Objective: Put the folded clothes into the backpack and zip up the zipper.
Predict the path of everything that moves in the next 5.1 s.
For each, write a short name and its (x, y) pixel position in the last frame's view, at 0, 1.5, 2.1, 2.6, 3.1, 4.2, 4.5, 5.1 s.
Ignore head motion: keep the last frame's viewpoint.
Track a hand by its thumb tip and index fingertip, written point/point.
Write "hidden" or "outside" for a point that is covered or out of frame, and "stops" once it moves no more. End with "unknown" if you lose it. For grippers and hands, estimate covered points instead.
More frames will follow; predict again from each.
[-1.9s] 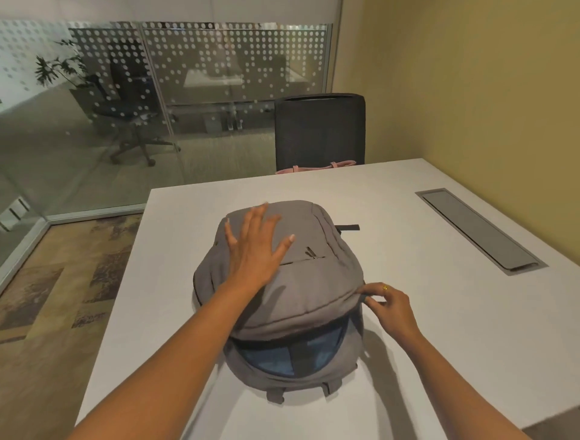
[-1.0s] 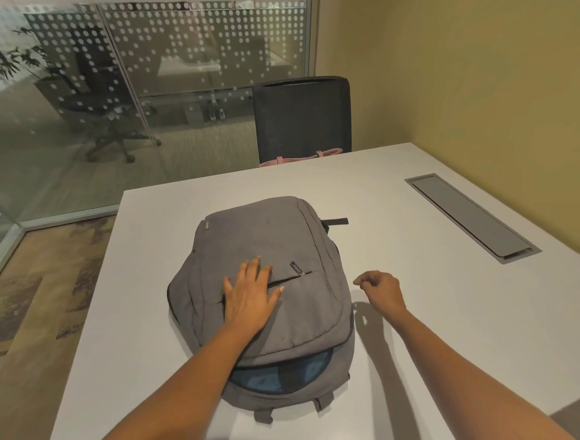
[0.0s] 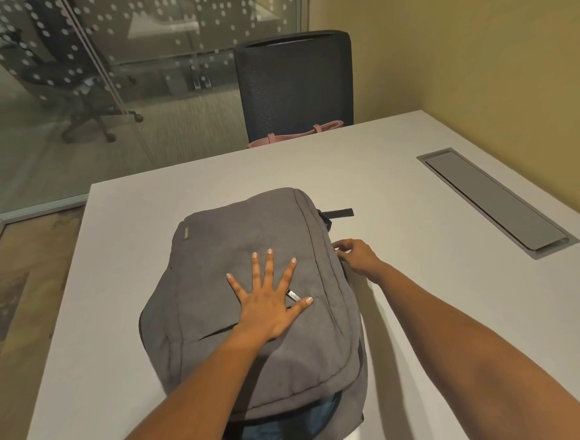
gray backpack: (256, 313) (257, 320) (254, 323) (249, 340) (242, 346) (265, 344) (262, 354) (268, 351)
left hand: (312, 298)/(295, 255) (310, 296)/(291, 255) (313, 303)/(292, 261) (358, 404)/outside (346, 405)/outside outside outside (210, 438)/outside
right hand: (336, 251)/(331, 248) (374, 323)/(368, 316) (354, 415)/(347, 400) (358, 424)/(357, 419) (358, 385)/(363, 411) (371, 361)/(378, 355) outside outside

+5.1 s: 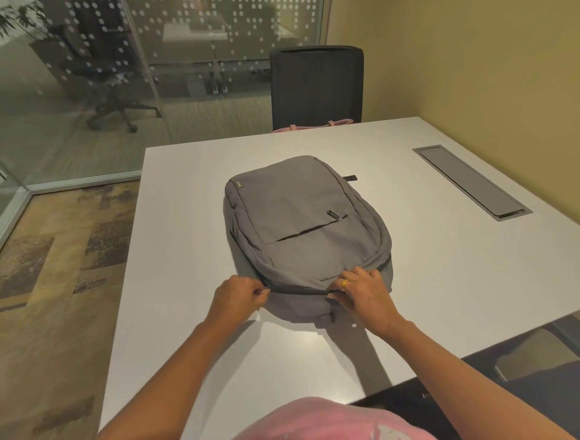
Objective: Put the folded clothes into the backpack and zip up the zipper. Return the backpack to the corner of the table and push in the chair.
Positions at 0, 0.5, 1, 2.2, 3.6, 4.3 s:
gray backpack: (306, 236) (305, 234) (304, 233) (300, 231) (300, 237) (325, 193)
left hand: (264, 288)/(256, 299) (252, 283)/(247, 289) (241, 275)/(235, 283) (219, 234)/(214, 241) (301, 355)/(305, 327) (292, 178)/(297, 169)
right hand: (328, 298)/(331, 294) (281, 289)/(284, 278) (260, 275)/(267, 274) (254, 271)/(259, 268) (359, 326)/(362, 305) (377, 172)/(374, 160)

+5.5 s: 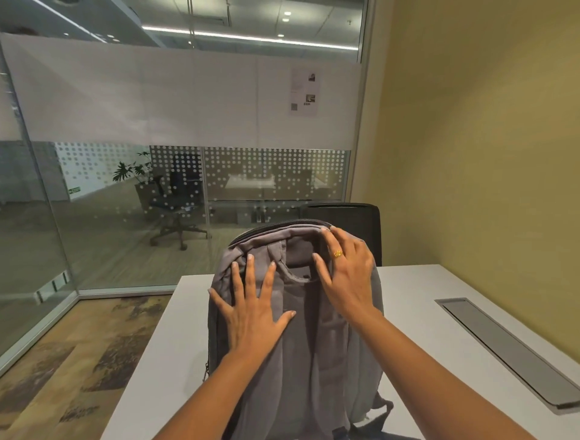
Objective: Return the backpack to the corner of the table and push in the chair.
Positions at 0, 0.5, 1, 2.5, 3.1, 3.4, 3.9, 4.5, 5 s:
gray backpack: (295, 331) (292, 329) (296, 321) outside outside outside outside stops
left hand: (296, 319)/(269, 265) (271, 290)/(257, 257) (246, 280)/(257, 252) outside outside outside outside outside outside
right hand: (318, 251)/(326, 228) (327, 274)/(346, 241) (353, 277)/(339, 249) outside outside outside outside outside outside

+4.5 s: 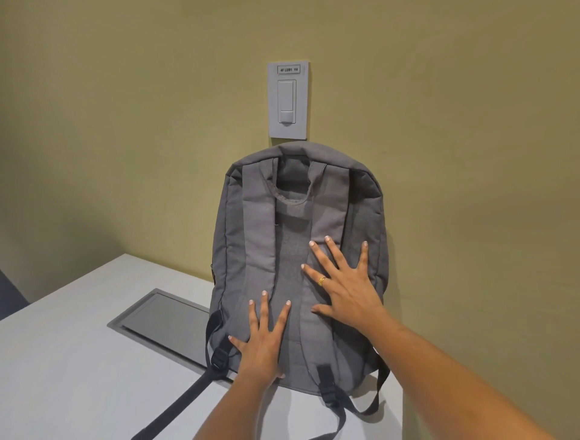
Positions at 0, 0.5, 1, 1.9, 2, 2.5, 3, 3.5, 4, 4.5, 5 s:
left hand: (287, 371)/(286, 299) (282, 362)/(286, 294) (270, 365)/(260, 328) outside outside unknown
right hand: (313, 310)/(310, 263) (312, 304)/(311, 259) (278, 348)/(279, 336) outside outside unknown

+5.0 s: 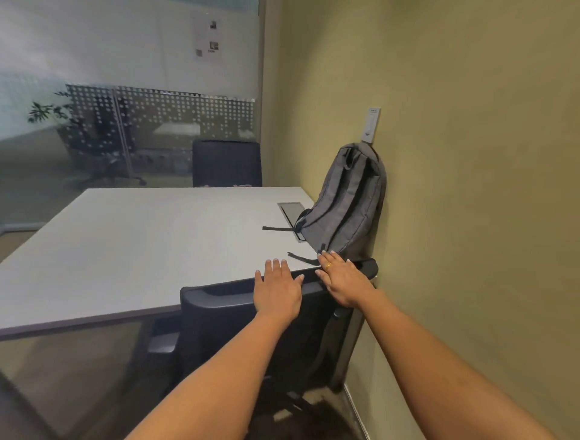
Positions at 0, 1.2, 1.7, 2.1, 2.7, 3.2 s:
black office chair: (276, 340) (282, 327) (278, 325) (275, 317) (266, 311) (266, 313)
left hand: (301, 273)/(282, 256) (294, 285)/(285, 296) (284, 282)/(275, 294) (284, 260)/(272, 258) (266, 255)/(260, 246) (266, 256)/(260, 248)
right hand: (318, 270)/(318, 252) (320, 274)/(312, 278) (312, 269)/(305, 272) (305, 261)/(299, 266) (291, 257)/(286, 264) (291, 259)/(287, 268)

